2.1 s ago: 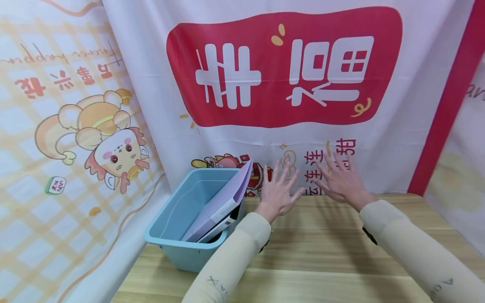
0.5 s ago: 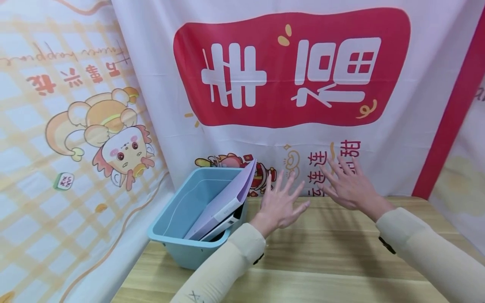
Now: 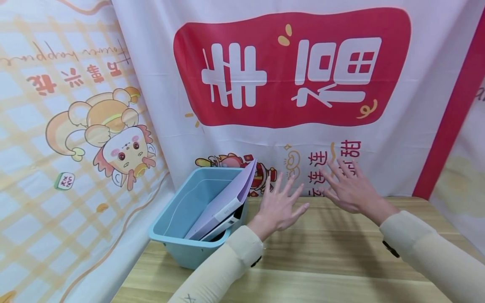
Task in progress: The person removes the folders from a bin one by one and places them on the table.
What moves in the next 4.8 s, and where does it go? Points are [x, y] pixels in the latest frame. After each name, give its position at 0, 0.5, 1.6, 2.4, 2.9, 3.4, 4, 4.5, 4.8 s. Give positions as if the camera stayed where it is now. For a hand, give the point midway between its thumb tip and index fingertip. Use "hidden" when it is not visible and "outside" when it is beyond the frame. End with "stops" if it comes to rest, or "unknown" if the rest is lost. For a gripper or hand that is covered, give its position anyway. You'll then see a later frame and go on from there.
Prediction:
right hand: [315, 180] [318, 186] [320, 189] [318, 190] [314, 193] [311, 194] [306, 194] [300, 193] [294, 193]

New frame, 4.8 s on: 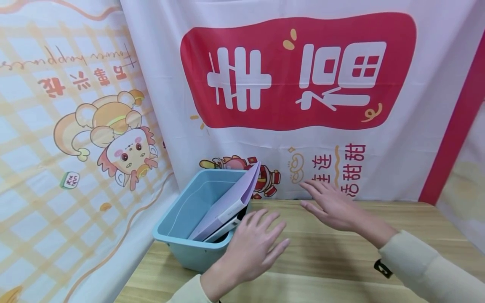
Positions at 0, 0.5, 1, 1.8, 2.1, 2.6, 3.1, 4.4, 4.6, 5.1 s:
light purple folder: [228, 204] [228, 204] [228, 204] [228, 204] [228, 204] [228, 204] [228, 204] [223, 202] [221, 202] [218, 201]
left hand: [284, 232] [276, 236] [262, 236] [229, 231] [218, 229] [204, 229] [197, 233] [193, 248] stops
right hand: [295, 193] [289, 192] [285, 191] [277, 189] [273, 190] [266, 191] [258, 190] [233, 184] [229, 183] [222, 185]

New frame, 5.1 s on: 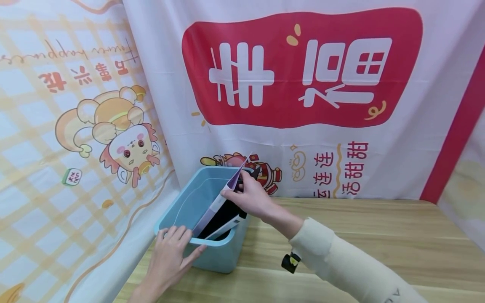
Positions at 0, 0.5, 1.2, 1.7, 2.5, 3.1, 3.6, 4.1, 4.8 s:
light purple folder: [221, 198] [219, 197] [219, 196] [218, 194] [222, 192] [225, 190] [228, 188] [230, 184] [234, 180]
right hand: [224, 182] [221, 186] [219, 186] [219, 184] [228, 176] [236, 172] [243, 170] [247, 167] [254, 164]

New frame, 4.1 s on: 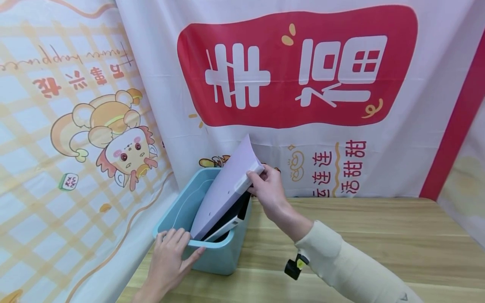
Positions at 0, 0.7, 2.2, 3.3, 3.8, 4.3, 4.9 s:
light purple folder: [228, 186] [231, 182] [237, 173] [245, 167] [251, 162] [261, 159] [269, 155]
right hand: [244, 169] [251, 165] [269, 156] [284, 148] [294, 143] [306, 138] [320, 133]

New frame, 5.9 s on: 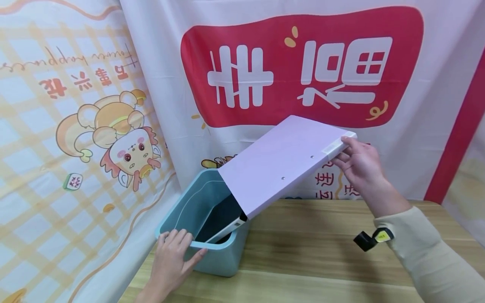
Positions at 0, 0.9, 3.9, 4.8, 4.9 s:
light purple folder: [282, 161] [294, 165] hidden [319, 209] [318, 212]
right hand: [339, 132] [351, 134] unknown

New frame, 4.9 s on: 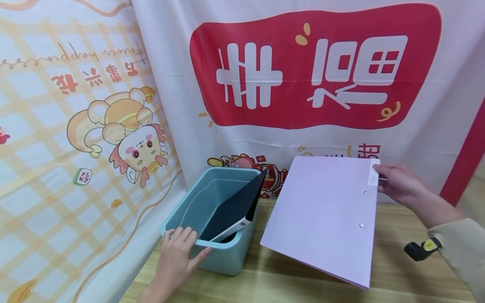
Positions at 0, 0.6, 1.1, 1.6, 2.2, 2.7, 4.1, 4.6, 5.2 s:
light purple folder: [325, 214] [319, 224] [315, 229] [310, 232] [306, 235] [305, 238] [299, 243] [298, 244] [299, 247]
right hand: [364, 165] [353, 173] [347, 178] [340, 182] [335, 185] [333, 188] [324, 198] [322, 201] [322, 203]

